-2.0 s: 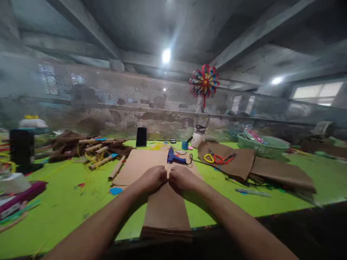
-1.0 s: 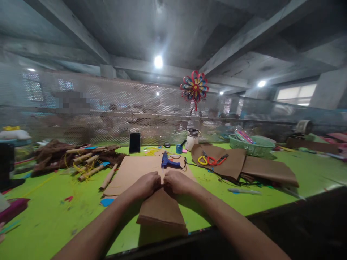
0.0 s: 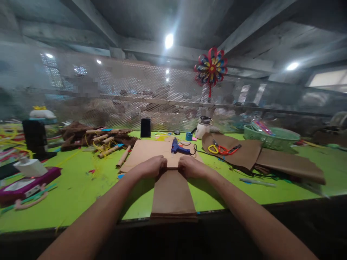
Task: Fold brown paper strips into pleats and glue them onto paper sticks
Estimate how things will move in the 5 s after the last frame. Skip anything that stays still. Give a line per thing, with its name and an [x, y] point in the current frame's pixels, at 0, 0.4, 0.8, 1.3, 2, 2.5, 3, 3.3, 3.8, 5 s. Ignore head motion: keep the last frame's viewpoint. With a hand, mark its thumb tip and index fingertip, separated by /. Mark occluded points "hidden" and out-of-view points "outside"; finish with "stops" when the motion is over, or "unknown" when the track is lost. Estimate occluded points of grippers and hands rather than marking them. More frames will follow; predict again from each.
stack of brown paper strips: [173, 193] [174, 196] [174, 192] [175, 183] [173, 191] [171, 191] [175, 193] [174, 190] [173, 191] [177, 191]
left hand: [157, 172]/[164, 171] [160, 171]/[162, 172] [164, 170]/[162, 170] [156, 172]/[161, 171] [168, 159]/[164, 167] [170, 164]/[166, 168] [172, 165]/[172, 167] [170, 165]/[170, 167] [169, 165]/[170, 167] [168, 165]/[163, 170]
right hand: [182, 171]/[180, 171] [179, 171]/[178, 168] [178, 168]/[177, 170] [183, 171]/[179, 172] [181, 164]/[176, 165] [177, 163]/[174, 159] [177, 162]/[178, 165] [178, 163]/[176, 163] [178, 163]/[175, 165] [182, 160]/[187, 166]

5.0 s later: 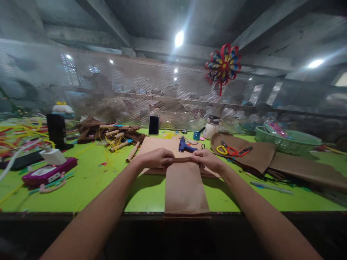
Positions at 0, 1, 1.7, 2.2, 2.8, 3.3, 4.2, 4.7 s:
stack of brown paper strips: [185, 188] [194, 203] [179, 199] [182, 194] [182, 193] [182, 185] [182, 192] [187, 196]
left hand: [176, 162]/[171, 166] [187, 175]/[183, 182] [180, 168]/[178, 168] [175, 168]/[175, 168] [174, 167]/[173, 171] [174, 166]/[173, 168] [168, 169]/[173, 171] [176, 167]/[174, 170]
right hand: [190, 158]/[195, 164] [198, 177]/[191, 173] [183, 169]/[184, 170] [182, 169]/[181, 168] [183, 168]/[182, 170] [185, 169]/[185, 170] [195, 171]/[191, 171] [192, 168]/[190, 170]

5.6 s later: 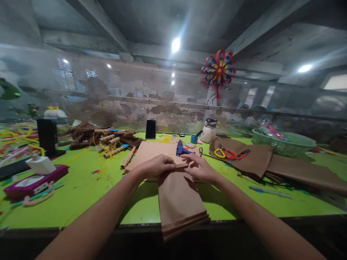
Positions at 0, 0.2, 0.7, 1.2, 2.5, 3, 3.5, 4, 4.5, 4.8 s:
stack of brown paper strips: [181, 199] [183, 203] [181, 204] [184, 201] [178, 202] [190, 195] [200, 210] [195, 185] [175, 200] [178, 198]
left hand: [178, 167]/[176, 172] [181, 169]/[181, 173] [182, 171]/[176, 176] [179, 171]/[176, 177] [177, 171]/[174, 176] [177, 165]/[176, 172] [186, 180]/[185, 186] [176, 170]/[174, 174] [173, 174]/[173, 174] [174, 173]/[174, 172]
right hand: [186, 169]/[181, 158] [184, 166]/[186, 173] [186, 169]/[192, 177] [185, 170]/[188, 176] [185, 170]/[187, 175] [197, 155]/[189, 156] [192, 176]/[188, 175] [180, 174]/[178, 175] stops

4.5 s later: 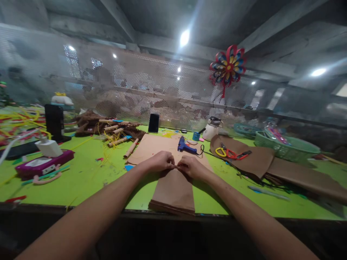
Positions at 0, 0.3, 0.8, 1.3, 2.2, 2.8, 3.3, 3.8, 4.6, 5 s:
left hand: [174, 167]/[173, 167] [175, 166]/[174, 166] [171, 167]/[172, 169] [166, 169]/[170, 170] [176, 163]/[173, 166] [180, 163]/[177, 166] [179, 162]/[176, 170] [180, 166]/[177, 171] [177, 169]/[175, 171] [181, 172]/[178, 175]
right hand: [179, 168]/[179, 169] [179, 167]/[180, 168] [182, 168]/[183, 168] [188, 169]/[187, 170] [186, 164]/[185, 165] [183, 159]/[182, 157] [182, 165]/[185, 171] [185, 166]/[188, 173] [185, 169]/[187, 174] [182, 171]/[185, 178]

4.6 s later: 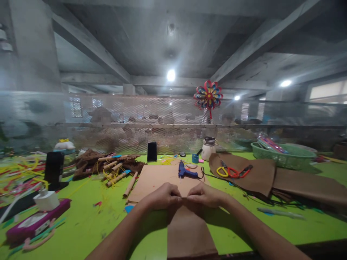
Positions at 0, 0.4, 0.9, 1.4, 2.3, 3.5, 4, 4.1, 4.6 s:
stack of brown paper strips: [188, 231] [183, 234] [187, 231] [190, 230] [171, 221] [182, 224] [182, 218] [182, 215] [183, 222]
left hand: [181, 201]/[180, 204] [186, 205]/[183, 209] [179, 202]/[176, 205] [179, 200]/[177, 203] [191, 209]/[190, 216] [178, 197]/[177, 197] [179, 197]/[179, 198] [177, 197]/[179, 198] [169, 203]/[179, 202]
right hand: [190, 200]/[193, 206] [186, 204]/[191, 211] [187, 199]/[190, 205] [195, 196]/[195, 200] [198, 200]/[193, 198] [185, 198]/[185, 199] [185, 197]/[187, 200] [186, 197]/[187, 199] [194, 199]/[188, 201]

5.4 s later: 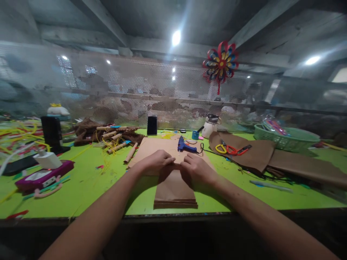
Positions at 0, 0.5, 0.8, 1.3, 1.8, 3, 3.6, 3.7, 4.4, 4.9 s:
stack of brown paper strips: [175, 187] [177, 189] [177, 191] [176, 193] [186, 187] [190, 186] [190, 187] [189, 186] [191, 178] [198, 208]
left hand: [175, 161]/[169, 169] [177, 161]/[170, 169] [178, 163]/[171, 171] [179, 168]/[170, 172] [183, 163]/[180, 168] [178, 167]/[175, 171] [179, 167]/[176, 171] [179, 165]/[175, 170] [177, 158]/[173, 164] [188, 176]/[184, 184]
right hand: [184, 168]/[185, 169] [184, 166]/[181, 165] [184, 167]/[180, 166] [182, 170]/[181, 172] [185, 160]/[185, 166] [187, 158]/[189, 162] [188, 162]/[188, 167] [188, 161]/[189, 166] [202, 147]/[193, 145] [204, 178]/[192, 175]

